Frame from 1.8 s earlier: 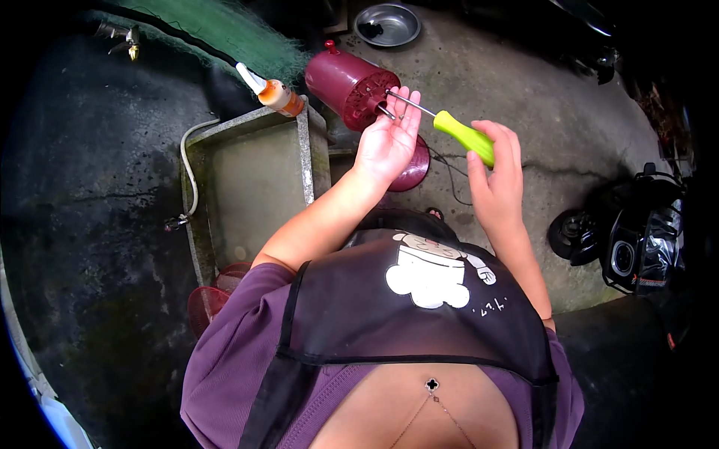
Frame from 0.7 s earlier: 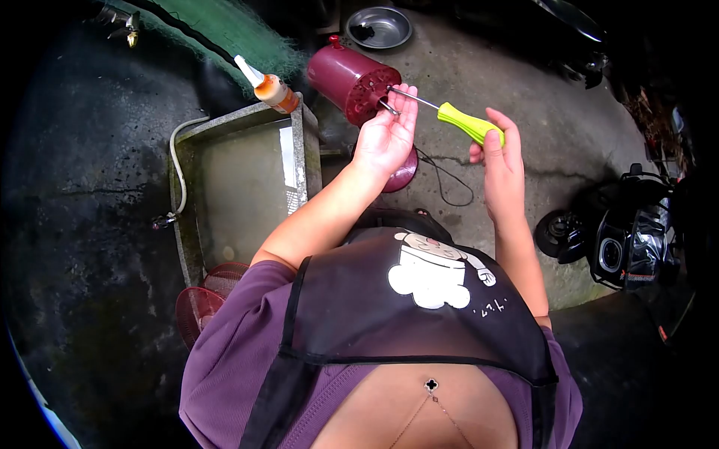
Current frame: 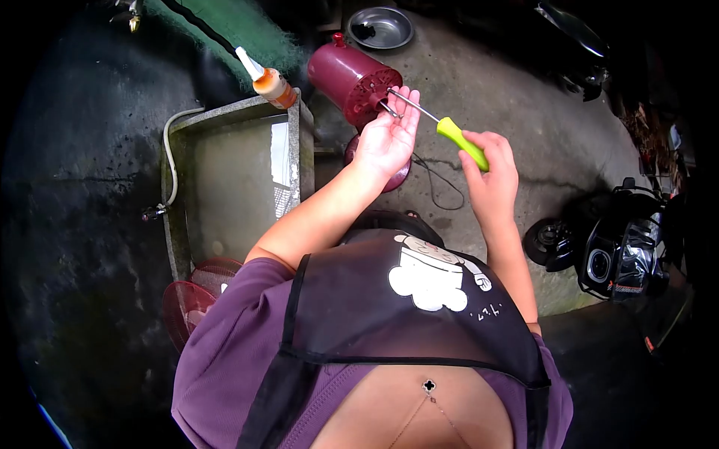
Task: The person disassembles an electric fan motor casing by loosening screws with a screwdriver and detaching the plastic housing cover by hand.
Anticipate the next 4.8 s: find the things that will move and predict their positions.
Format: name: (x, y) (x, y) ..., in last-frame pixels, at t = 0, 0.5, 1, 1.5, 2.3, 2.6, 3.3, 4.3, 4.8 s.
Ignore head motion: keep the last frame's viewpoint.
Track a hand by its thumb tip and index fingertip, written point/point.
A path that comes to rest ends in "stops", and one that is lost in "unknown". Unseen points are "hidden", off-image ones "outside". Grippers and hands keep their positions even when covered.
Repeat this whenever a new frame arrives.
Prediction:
yellow-green handled screwdriver: (451, 131) (470, 141) (457, 161) (453, 140) (445, 141) (447, 142) (438, 141) (444, 138) (476, 158)
left hand: (389, 102)/(394, 88) (395, 102)/(402, 93) (420, 113)/(431, 115) (414, 106)/(428, 98) (401, 106)/(409, 99) (401, 101)/(406, 98) (395, 100)/(400, 92) (387, 94)/(394, 89) (385, 96)/(391, 92)
right hand: (467, 153)/(468, 139) (488, 168)/(495, 148) (500, 167)/(472, 175) (479, 164)/(470, 149) (465, 173)/(468, 151) (479, 161)/(471, 150) (455, 169)/(450, 154) (465, 174)/(447, 156) (495, 188)/(486, 171)

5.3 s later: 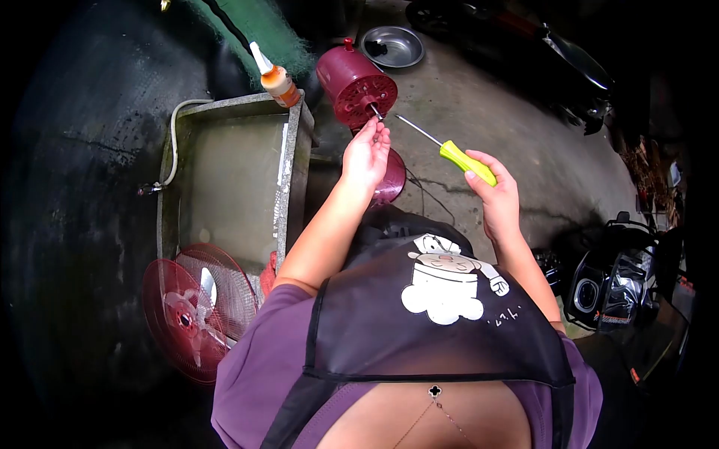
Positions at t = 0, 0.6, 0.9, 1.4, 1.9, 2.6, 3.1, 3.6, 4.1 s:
yellow-green handled screwdriver: (454, 154) (460, 130) (410, 93) (414, 105) (412, 104) (412, 105) (417, 112) (423, 126) (429, 157)
left hand: (369, 121)/(375, 121) (345, 125)/(345, 123) (356, 116)/(340, 110) (350, 126)/(336, 123) (346, 127)/(336, 124) (346, 117)/(334, 116) (337, 112)/(332, 110) (326, 122)/(327, 114) (295, 161)/(303, 132)
right hand: (466, 173)/(468, 154) (446, 118)/(446, 106) (384, 96)/(388, 73) (389, 111)/(395, 97) (388, 110)/(395, 98) (385, 94)/(398, 88) (391, 89)/(399, 82) (397, 104)/(400, 89) (407, 133)/(406, 118)

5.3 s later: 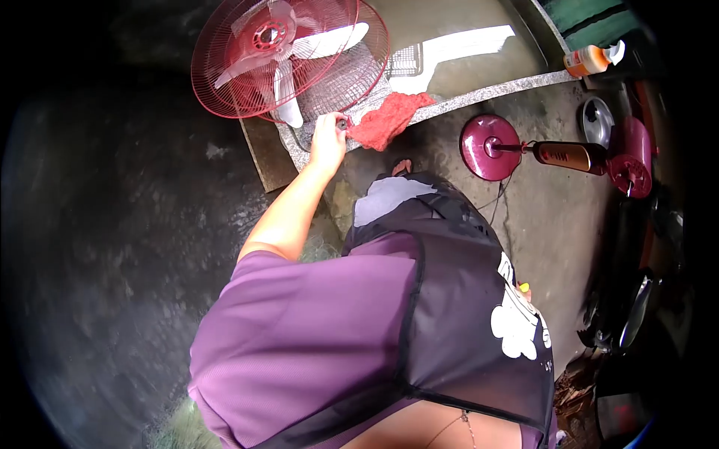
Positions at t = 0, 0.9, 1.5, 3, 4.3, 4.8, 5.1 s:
yellow-green handled screwdriver: (525, 287) (612, 252) (645, 215) (639, 210) (634, 212) (631, 211) (639, 214)
left hand: (343, 131)/(343, 118) (592, 163)/(592, 155) (624, 163)/(625, 149) (623, 199)/(650, 170) (617, 202)/(640, 170) (614, 202)/(638, 171) (621, 194)/(642, 166)
right hand: (514, 283)/(519, 283) (611, 237)/(610, 234) (640, 204)/(644, 204) (624, 204)/(650, 197) (614, 206)/(646, 200) (612, 204)/(644, 202) (625, 202)/(647, 198)

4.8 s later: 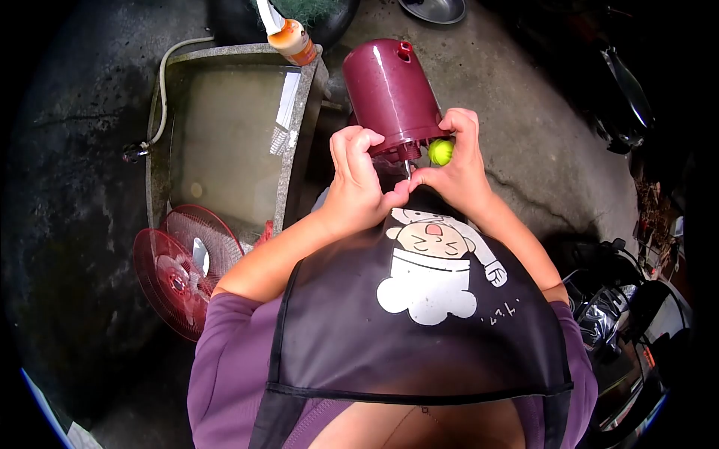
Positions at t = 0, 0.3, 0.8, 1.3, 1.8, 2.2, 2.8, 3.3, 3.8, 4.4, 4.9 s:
yellow-green handled screwdriver: (442, 152) (447, 149) (453, 137) (456, 144) (416, 136) (423, 131) (425, 142) (449, 131) (544, 182) (466, 148) (471, 140)
maroon pedestal fan with motor housing: (392, 97) (394, 98) (397, 95) (397, 100) (384, 89) (390, 107) (388, 124) (396, 110) (405, 90) (409, 103) (414, 95)
left hand: (404, 183)/(377, 132) (396, 173)/(371, 123) (397, 149)/(366, 116) (396, 159)/(365, 128) (392, 80)/(393, 75) (429, 84)/(435, 84) (430, 89)/(435, 90) (426, 72)/(431, 73) (425, 47)/(433, 55) (363, 117)/(362, 114) (375, 103)/(364, 103)
right hand: (412, 178)/(442, 122) (412, 169)/(437, 117) (423, 143)/(445, 107) (425, 153)/(443, 118) (408, 144)/(400, 116) (427, 136)/(416, 121) (430, 146)/(418, 134) (442, 136)/(429, 115) (546, 166)/(549, 140) (453, 122)/(456, 107) (454, 110)/(454, 103)

